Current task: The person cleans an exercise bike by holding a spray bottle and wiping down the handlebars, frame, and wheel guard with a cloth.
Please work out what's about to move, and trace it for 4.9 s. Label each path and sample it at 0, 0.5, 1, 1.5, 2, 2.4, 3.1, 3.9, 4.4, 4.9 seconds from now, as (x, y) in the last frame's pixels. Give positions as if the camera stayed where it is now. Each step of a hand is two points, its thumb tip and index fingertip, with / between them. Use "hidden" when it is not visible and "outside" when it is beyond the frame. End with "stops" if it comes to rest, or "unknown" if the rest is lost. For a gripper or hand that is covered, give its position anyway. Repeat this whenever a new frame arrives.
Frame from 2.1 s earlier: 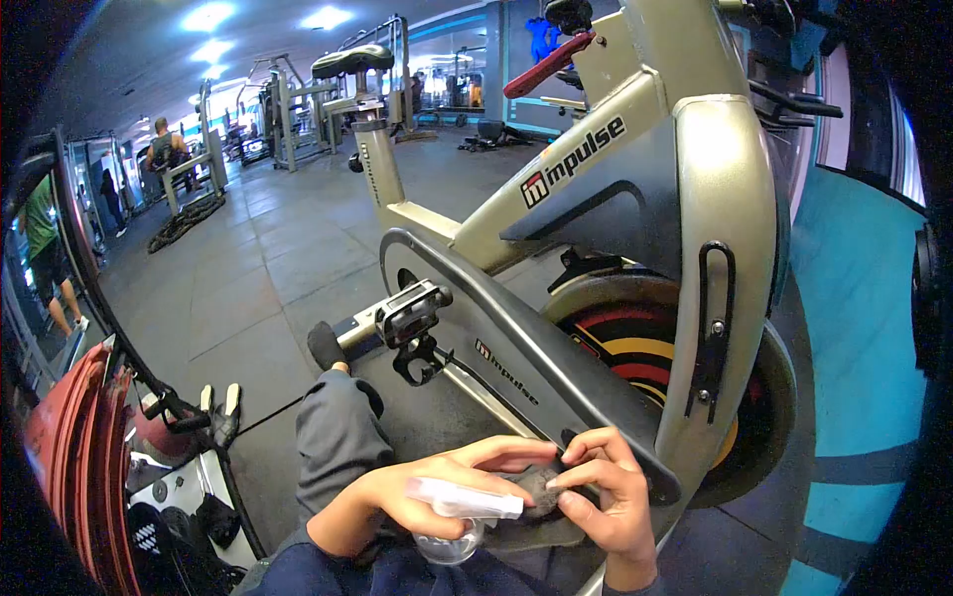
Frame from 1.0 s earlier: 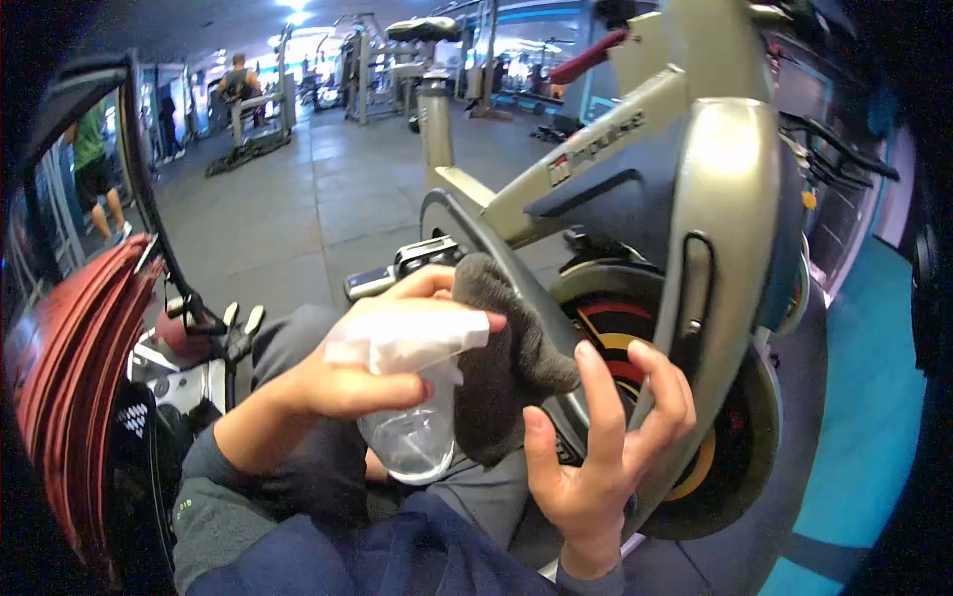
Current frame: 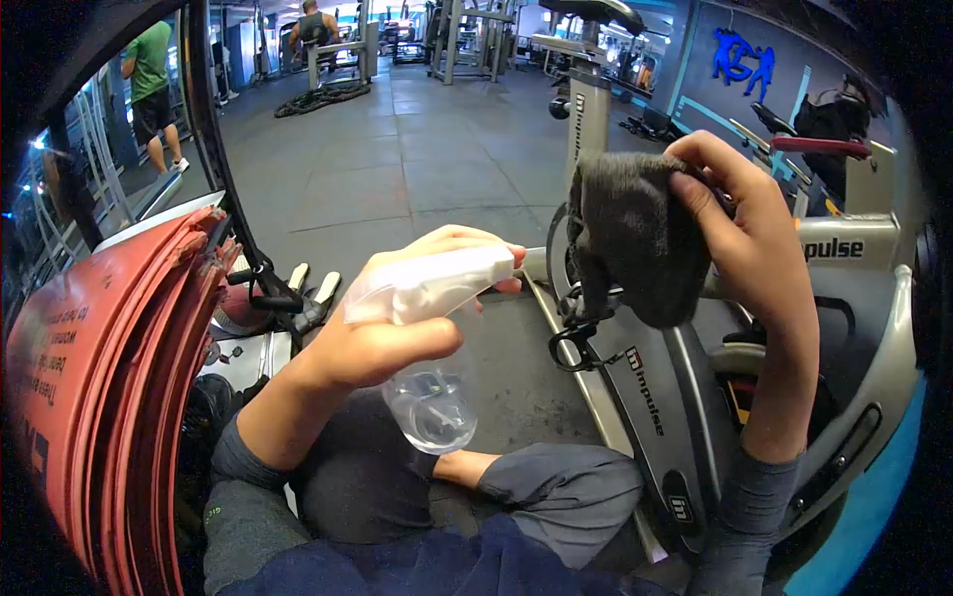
clear spray bottle with white trigger: (427, 350) (479, 358) (503, 337) (528, 290) (499, 262) (471, 246) (481, 169) (483, 147) (412, 118) (424, 94)
gray cleaning cloth: (637, 235) (628, 301) (574, 268) (583, 256) (560, 246) (518, 232) (500, 158) (514, 140) (457, 117) (461, 91)
left hand: (450, 349)/(511, 264) (496, 386)/(564, 310) (537, 338)/(569, 265) (543, 311)/(578, 263) (507, 280)/(542, 243) (480, 255)/(503, 226) (478, 176)/(510, 157) (481, 155)/(513, 142) (414, 129)/(444, 112) (429, 101)/(454, 89)
right hand: (673, 181)/(674, 170) (599, 262)/(583, 229) (597, 222)/(597, 193) (594, 219)/(624, 178) (595, 218)/(637, 199) (598, 216)/(642, 199) (603, 227)/(639, 194) stops

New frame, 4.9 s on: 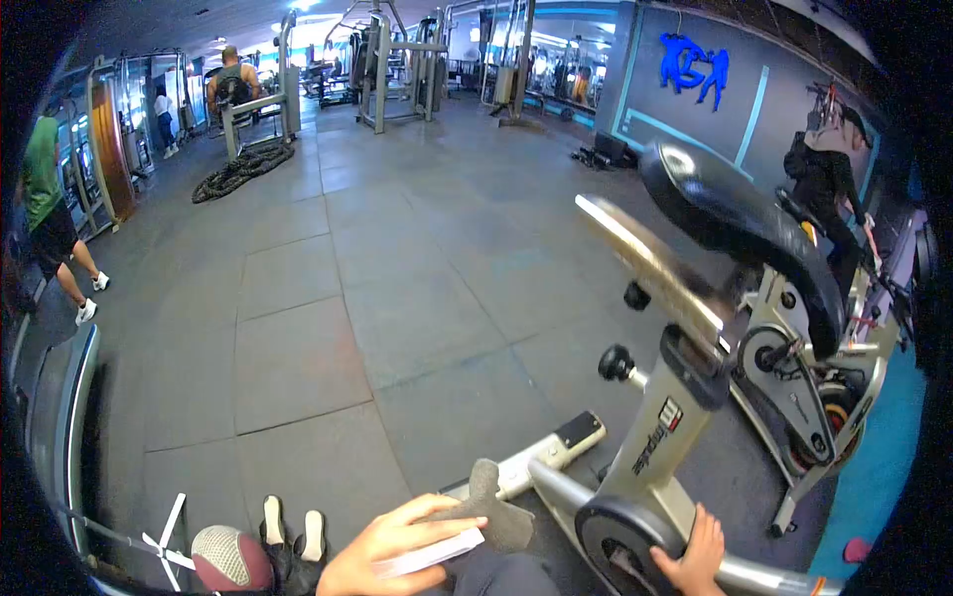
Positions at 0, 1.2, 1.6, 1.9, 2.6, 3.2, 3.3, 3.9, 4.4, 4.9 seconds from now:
clear spray bottle with white trigger: (426, 557) (528, 500) (555, 589) outside hidden hidden hidden hidden hidden hidden
gray cleaning cloth: (488, 511) (559, 412) (622, 341) (724, 350) hidden hidden hidden hidden hidden hidden
left hand: (444, 575)/(480, 529) (530, 570)/(580, 461) outside/(656, 436) unknown

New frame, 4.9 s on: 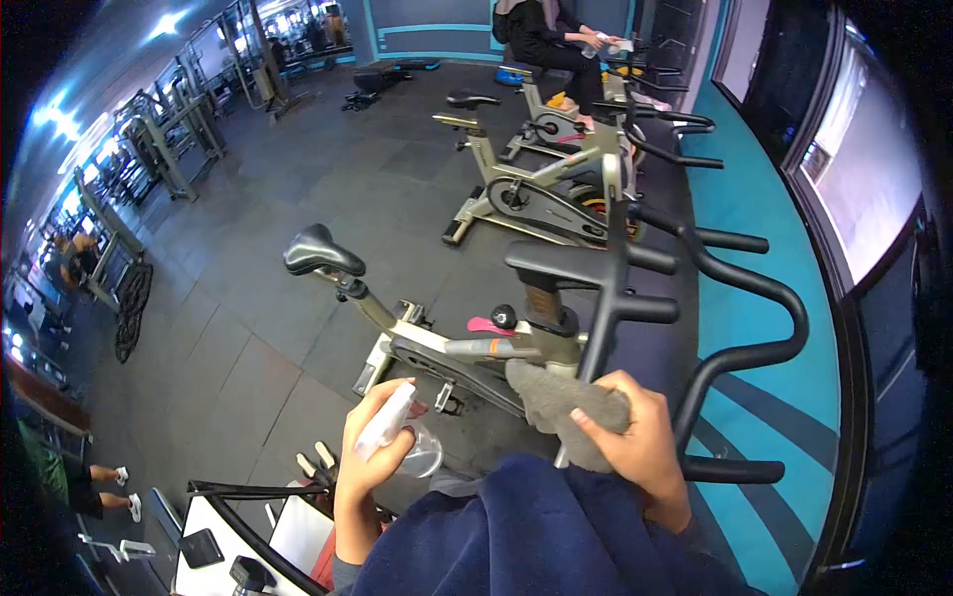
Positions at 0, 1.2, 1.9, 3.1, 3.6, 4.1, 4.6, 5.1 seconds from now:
clear spray bottle with white trigger: (402, 437) (539, 422) (666, 497) (817, 407) (805, 327) (777, 287) (711, 317) (706, 313)
gray cleaning cloth: (569, 408) (637, 418) (789, 444) (789, 404) (808, 269) (772, 334) (730, 282) (723, 288)
left hand: (404, 433)/(410, 384) (553, 423)/(568, 375) (675, 483)/(685, 439) (824, 392)/(833, 320) (802, 312)/(814, 262) (772, 283)/(771, 231) (702, 280)/(668, 265) (692, 281)/(659, 269)
right hand: (569, 416)/(591, 395) (647, 423)/(663, 401) (795, 448)/(803, 427) (798, 405)/(795, 378) (812, 272)/(811, 243) (784, 341)/(771, 326) (726, 271)/(719, 257) (717, 277)/(707, 266)

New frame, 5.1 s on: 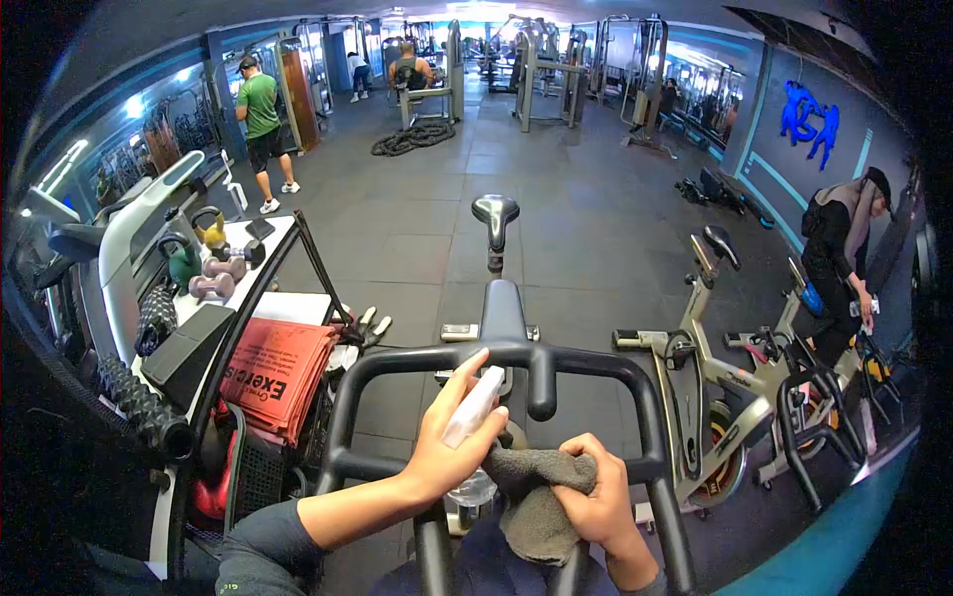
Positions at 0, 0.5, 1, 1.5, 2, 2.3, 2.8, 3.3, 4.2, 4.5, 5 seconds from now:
clear spray bottle with white trigger: (472, 447) (472, 453) (476, 446) (480, 445) (483, 440) (505, 427) stops
gray cleaning cloth: (539, 495) (538, 493) (701, 365) (505, 322) (557, 292) (557, 290) (559, 289) (503, 313) (501, 288) (497, 321) (489, 314)
left hand: (505, 416)/(486, 351) (506, 410)/(482, 345) (504, 406)/(468, 342) (507, 417)/(481, 345) (521, 420)/(494, 337) (542, 403)/(486, 318) (538, 395)/(489, 326) (538, 417)/(506, 332) (532, 415)/(507, 332) (530, 414)/(503, 330) (531, 415)/(512, 332)
right hand: (554, 482)/(560, 457) (554, 481)/(558, 453) (727, 387)/(761, 356) (512, 334)/(521, 315) (568, 272)/(574, 274) (569, 269)/(574, 273) (570, 267)/(577, 275) (496, 322)/(502, 331) (471, 305)/(472, 280) (492, 364)/(486, 325) (472, 311)/(478, 288)

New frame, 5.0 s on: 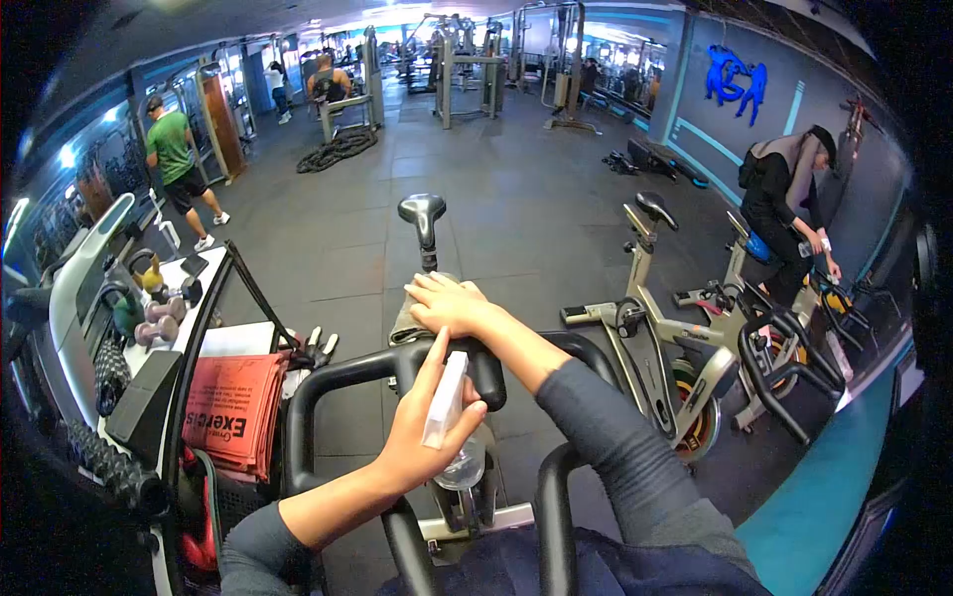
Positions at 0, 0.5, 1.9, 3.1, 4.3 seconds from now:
clear spray bottle with white trigger: (454, 425) (452, 427) (197, 591) (347, 580) (338, 545)
gray cleaning cloth: (424, 313) (433, 318) (685, 479) outside outside
left hand: (481, 407)/(444, 325) (482, 409)/(443, 328) (156, 595)/(141, 375) (343, 571)/(388, 528) (370, 537)/(376, 476)
right hand: (407, 312)/(410, 288) (443, 348)/(426, 310) (743, 495)/(724, 452) outside outside/(477, 591)

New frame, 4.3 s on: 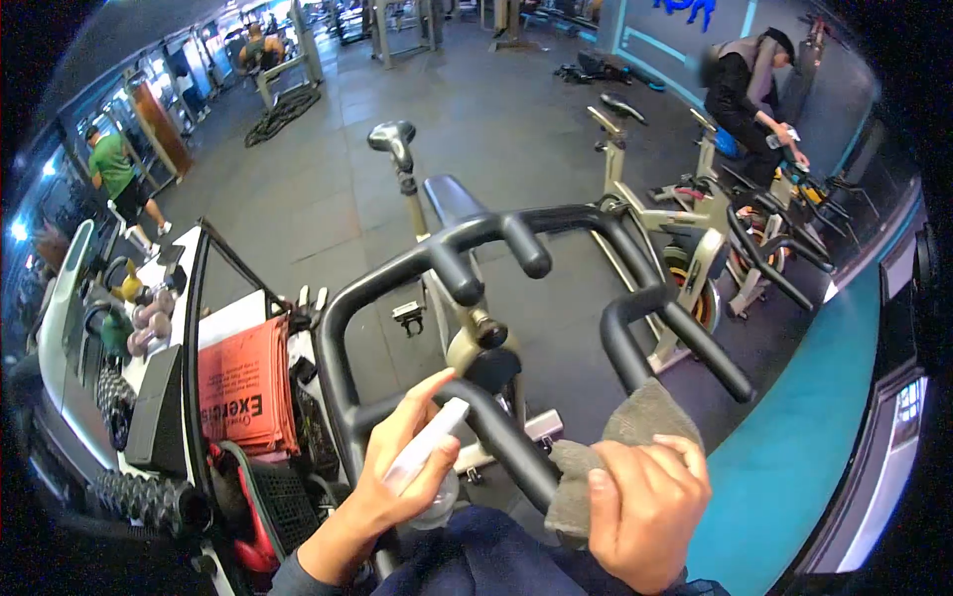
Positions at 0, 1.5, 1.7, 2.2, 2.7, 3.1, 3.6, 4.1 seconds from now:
clear spray bottle with white trigger: (427, 465) outside outside outside (469, 579) outside outside outside
gray cleaning cloth: (622, 454) (472, 400) (417, 375) (480, 409) (567, 413) (477, 403) (605, 467) (543, 412)
left hand: (465, 437)/(444, 371) outside/(468, 562) outside/(446, 567) (518, 593)/(477, 560) (503, 564)/(461, 526) (523, 587)/(484, 551) (548, 595)/(516, 559) (531, 593)/(495, 562)
right hand: (599, 466)/(605, 450) (441, 404)/(473, 382) (394, 372)/(420, 363) (466, 421)/(481, 383) (479, 418)/(492, 381) (424, 407)/(451, 355) (566, 490)/(529, 452) (473, 390)/(474, 351)

